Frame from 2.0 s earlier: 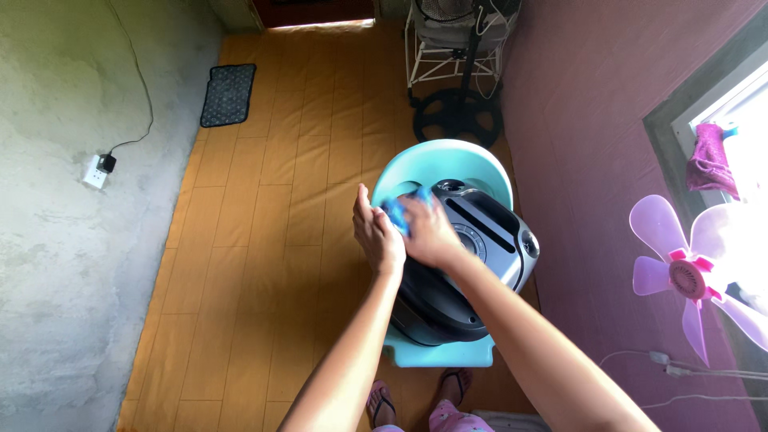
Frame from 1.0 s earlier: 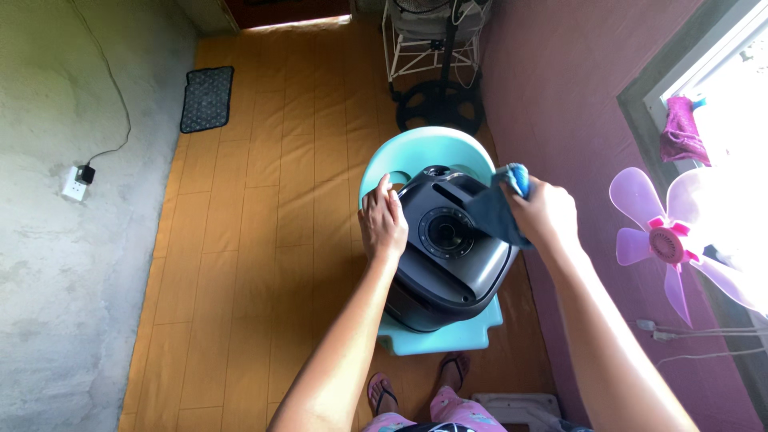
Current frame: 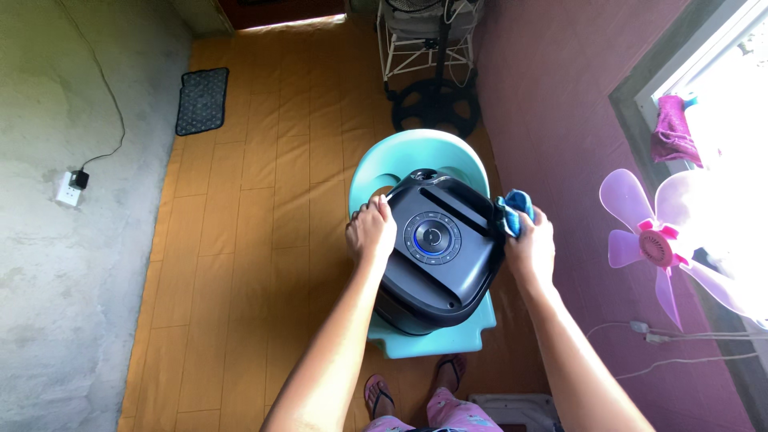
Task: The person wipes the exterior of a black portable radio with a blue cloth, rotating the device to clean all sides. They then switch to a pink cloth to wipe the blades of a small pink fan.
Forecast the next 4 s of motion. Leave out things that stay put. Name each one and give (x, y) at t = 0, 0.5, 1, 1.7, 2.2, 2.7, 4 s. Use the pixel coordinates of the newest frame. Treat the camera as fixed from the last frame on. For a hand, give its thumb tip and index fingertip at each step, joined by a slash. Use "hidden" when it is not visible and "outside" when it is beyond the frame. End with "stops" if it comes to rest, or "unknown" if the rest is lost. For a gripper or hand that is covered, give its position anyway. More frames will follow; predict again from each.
black portable radio speaker: (434, 250) (432, 248) (433, 246) (433, 247) (431, 249) (422, 258) (411, 261)
blue cloth: (514, 212) (475, 227) (484, 197) (481, 189) (488, 199) (476, 215) (452, 216)
left hand: (381, 196)/(378, 202) (382, 195)/(377, 199) (377, 195)/(376, 206) (376, 203)/(375, 201) (374, 191)/(380, 190) (410, 202)/(383, 188) (385, 207)/(371, 189)
right hand: (506, 227)/(509, 212) (485, 268)/(449, 242) (489, 220)/(466, 193) (475, 207)/(486, 201) (475, 216)/(497, 207) (460, 235)/(487, 220) (437, 238)/(466, 216)

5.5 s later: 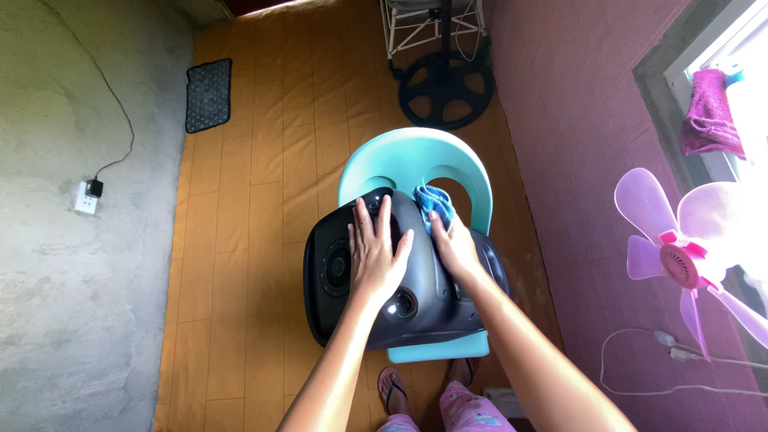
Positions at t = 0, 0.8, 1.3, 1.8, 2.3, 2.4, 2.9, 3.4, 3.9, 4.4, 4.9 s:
blue cloth: (433, 205) (387, 197) (401, 253) (413, 191) (457, 271) (458, 238) (413, 240) (467, 253) (434, 218) (441, 261) (501, 209)
left hand: (409, 233)/(382, 197) (387, 243)/(365, 199) (395, 240)/(357, 198) (380, 241)/(360, 196) (371, 247)/(366, 199) (370, 248)/(366, 204) (389, 244)/(333, 212) (418, 243)/(368, 202) (418, 242)/(369, 202) (418, 239)/(369, 203) (421, 241)/(375, 199)
right hand: (432, 213)/(436, 205) (390, 208)/(388, 188) (400, 269)/(395, 248) (406, 194)/(407, 186) (467, 267)/(457, 261) (472, 247)/(468, 218) (421, 252)/(405, 228) (476, 251)/(479, 228) (440, 204)/(424, 210) (433, 254)/(424, 259) (484, 236)/(484, 208)

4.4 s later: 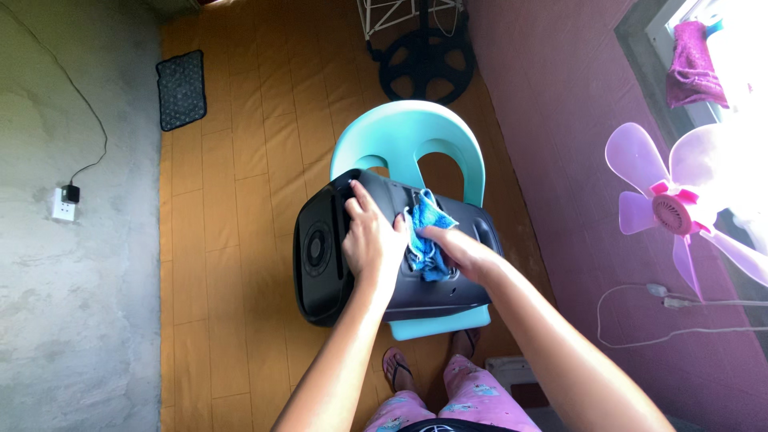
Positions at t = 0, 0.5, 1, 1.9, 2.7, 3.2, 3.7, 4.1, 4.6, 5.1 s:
blue cloth: (428, 234) (483, 176) (441, 235) (474, 175) (435, 263) (456, 170) (420, 196) (415, 247) (418, 288) (514, 262)
left hand: (403, 214)/(349, 182) (405, 215)/(354, 178) (404, 216)/(353, 179) (411, 215)/(361, 176) (405, 214)/(356, 178) (404, 213)/(353, 179) (395, 216)/(344, 182) (382, 219)/(327, 193) (407, 212)/(355, 180) (386, 208)/(333, 179)
right hand: (419, 228)/(411, 234) (469, 204)/(466, 176) (444, 293)/(436, 234) (468, 202)/(486, 159) (433, 260)/(456, 215) (460, 195)/(492, 154) (431, 216)/(430, 181) (432, 282)/(421, 249) (415, 322)/(401, 303) (501, 276)/(526, 260)

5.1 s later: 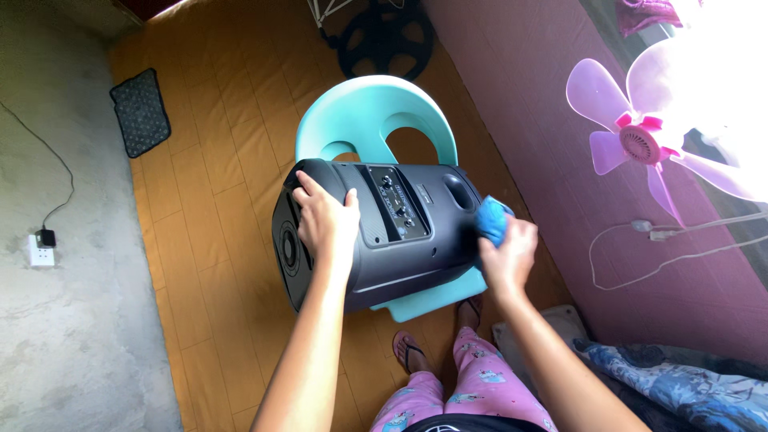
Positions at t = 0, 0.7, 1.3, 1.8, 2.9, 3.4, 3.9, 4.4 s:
black portable radio speaker: (380, 234) (387, 229) (380, 222) (382, 220) (386, 218) (388, 216) (380, 224) (375, 221)
blue cloth: (492, 221) (434, 196) (404, 166) (470, 211) (487, 226) (473, 218) (423, 180) (424, 162)
left hand: (352, 192)/(292, 173) (362, 198)/(306, 166) (364, 198)/(308, 165) (361, 195)/(305, 163) (368, 197)/(319, 155) (367, 194)/(315, 155) (343, 202)/(287, 173) (344, 203)/(289, 173)
right hand: (482, 237)/(503, 217) (426, 209)/(425, 185) (401, 160)/(407, 153) (467, 215)/(470, 200) (480, 210)/(472, 213) (476, 216)/(482, 214) (428, 188)/(431, 169) (421, 164)/(432, 165)

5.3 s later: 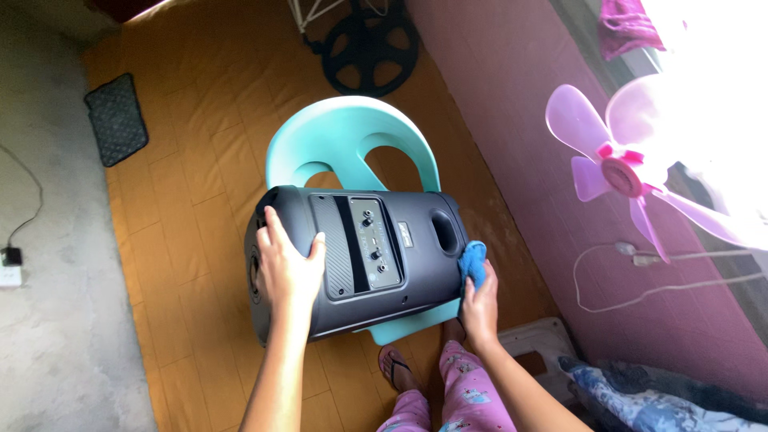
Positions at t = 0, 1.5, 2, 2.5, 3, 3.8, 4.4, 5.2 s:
blue cloth: (473, 264) (341, 224) (368, 245) (378, 212) (371, 212) (387, 239) (408, 302) (403, 248)
left hand: (321, 236)/(262, 207) (300, 222)/(280, 198) (311, 216)/(281, 201) (337, 227)/(284, 200) stops
right hand: (468, 277)/(484, 260) (333, 237)/(337, 209) (353, 260)/(345, 237) (369, 210)/(361, 190) (361, 213)/(366, 211) (362, 211)/(361, 223) (383, 281)/(381, 286) (416, 266)/(408, 243)

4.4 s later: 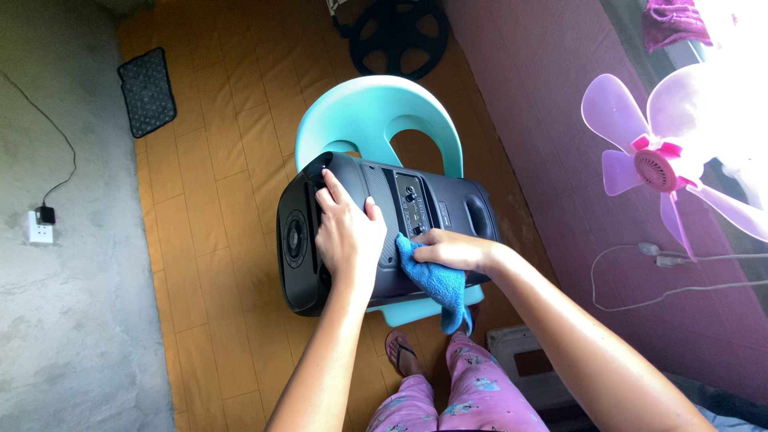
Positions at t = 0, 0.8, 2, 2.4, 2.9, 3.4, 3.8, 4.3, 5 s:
blue cloth: (437, 281) (434, 228) (446, 259) (419, 295) (426, 187) (446, 179) (426, 205) (416, 223) (445, 198)
right hand: (413, 258)/(409, 264) (446, 247)/(438, 224) (460, 270)/(434, 254) (448, 276)/(431, 257) (446, 195)/(429, 183) (461, 196)/(455, 177) (420, 190)/(407, 178) (420, 239)/(408, 227) (418, 194)/(421, 166)

